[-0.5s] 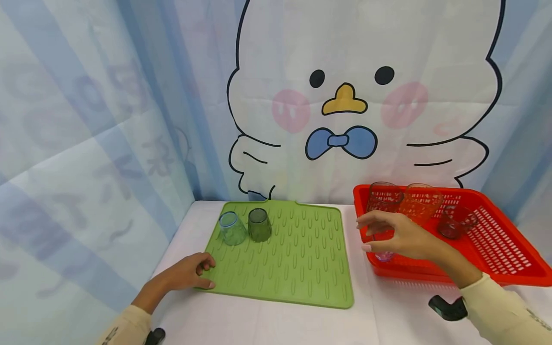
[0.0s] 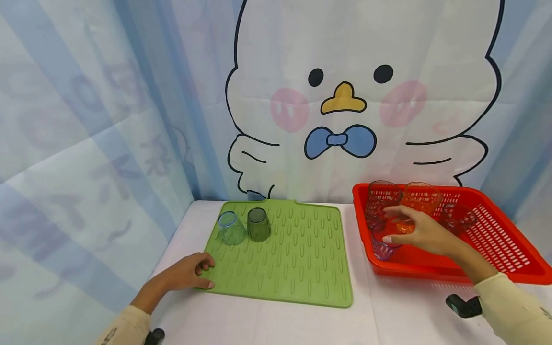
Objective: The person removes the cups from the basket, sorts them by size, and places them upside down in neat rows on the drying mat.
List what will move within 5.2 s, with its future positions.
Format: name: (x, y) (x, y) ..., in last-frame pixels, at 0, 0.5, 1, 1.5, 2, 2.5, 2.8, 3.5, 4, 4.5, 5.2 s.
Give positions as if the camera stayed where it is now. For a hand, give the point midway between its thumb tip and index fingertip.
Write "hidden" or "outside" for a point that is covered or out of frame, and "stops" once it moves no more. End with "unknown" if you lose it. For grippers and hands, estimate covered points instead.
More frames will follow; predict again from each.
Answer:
small clear blue cup: (386, 242) (386, 242) (387, 242) (389, 242) (395, 236) (402, 223) (396, 229) (354, 268) (327, 292) (318, 303) (316, 299)
left hand: (217, 275) (217, 275) (217, 275) (217, 275) (217, 275) (222, 274) (236, 274) (276, 276) (304, 293) (314, 302) (316, 297)
right hand: (384, 224) (387, 234) (388, 239) (387, 238) (394, 233) (405, 223) (399, 229) (354, 267) (329, 292) (322, 302) (322, 302)

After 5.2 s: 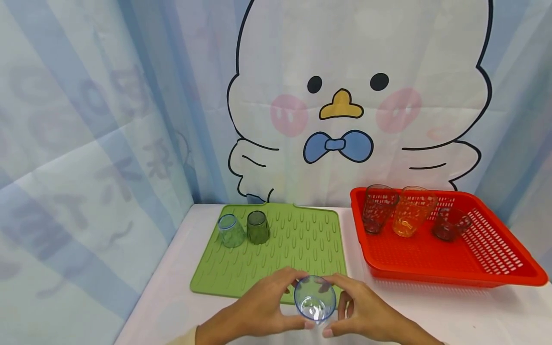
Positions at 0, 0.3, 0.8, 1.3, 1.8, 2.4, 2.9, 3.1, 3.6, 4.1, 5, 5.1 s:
small clear blue cup: (315, 298) (314, 293) (319, 295) (313, 298) (314, 297) (312, 294) (309, 297) (310, 292) (313, 284) (314, 277) (296, 247) (293, 244)
left hand: (314, 297) (314, 291) (317, 293) (314, 295) (310, 292) (303, 295) (298, 297) (290, 292) (251, 276) (225, 272) stops
right hand: (320, 302) (318, 301) (314, 304) (317, 305) (323, 298) (324, 293) (320, 291) (322, 286) (323, 280) (322, 270) (302, 240) (298, 237)

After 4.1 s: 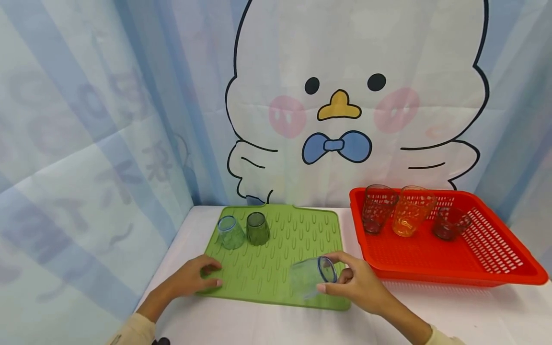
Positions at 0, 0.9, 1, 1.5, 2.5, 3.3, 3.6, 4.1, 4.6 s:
small clear blue cup: (313, 277) (295, 247) (292, 245) (286, 236) (285, 231) stops
right hand: (321, 271) (301, 240) (297, 237) (288, 230) (285, 221) (284, 221) (285, 221) (295, 227) (338, 225)

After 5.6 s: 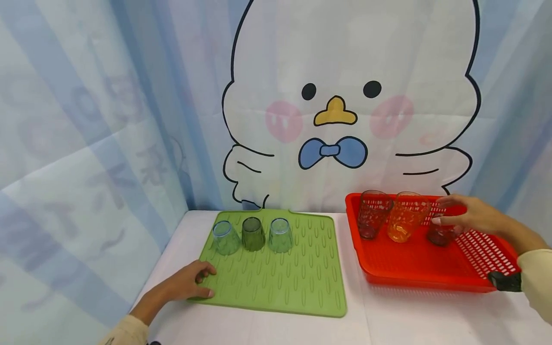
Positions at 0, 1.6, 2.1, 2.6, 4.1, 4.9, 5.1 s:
small smoky gray cup: (445, 229) hidden hidden (443, 230) (425, 236) (369, 280) (355, 288)
left hand: (218, 283) (219, 282) (218, 282) (218, 282) (223, 281) (290, 298) (303, 301)

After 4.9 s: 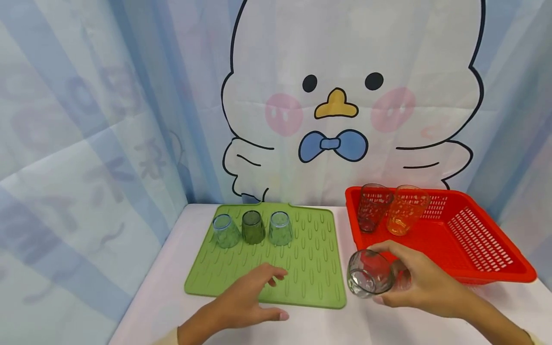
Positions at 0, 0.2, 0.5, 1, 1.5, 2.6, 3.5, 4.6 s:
small smoky gray cup: (370, 273) (355, 282) (336, 293) (323, 305) (320, 310) (316, 311) (309, 308) (306, 304)
left hand: (290, 291) (303, 294) (316, 296) (321, 305) (319, 311) (316, 309) (311, 305) (303, 304)
right hand: (369, 272) (355, 281) (337, 293) (325, 305) (324, 309) (309, 313) (322, 306) (317, 295)

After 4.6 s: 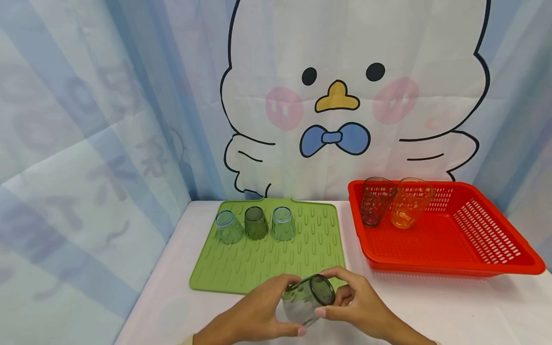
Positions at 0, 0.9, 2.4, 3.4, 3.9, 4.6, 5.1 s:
small smoky gray cup: (309, 299) (308, 258) (311, 224) stops
left hand: (305, 299) (252, 273) (222, 269) stops
right hand: (320, 290) (314, 250) (310, 216) (313, 214) (319, 219) (365, 210) (412, 176)

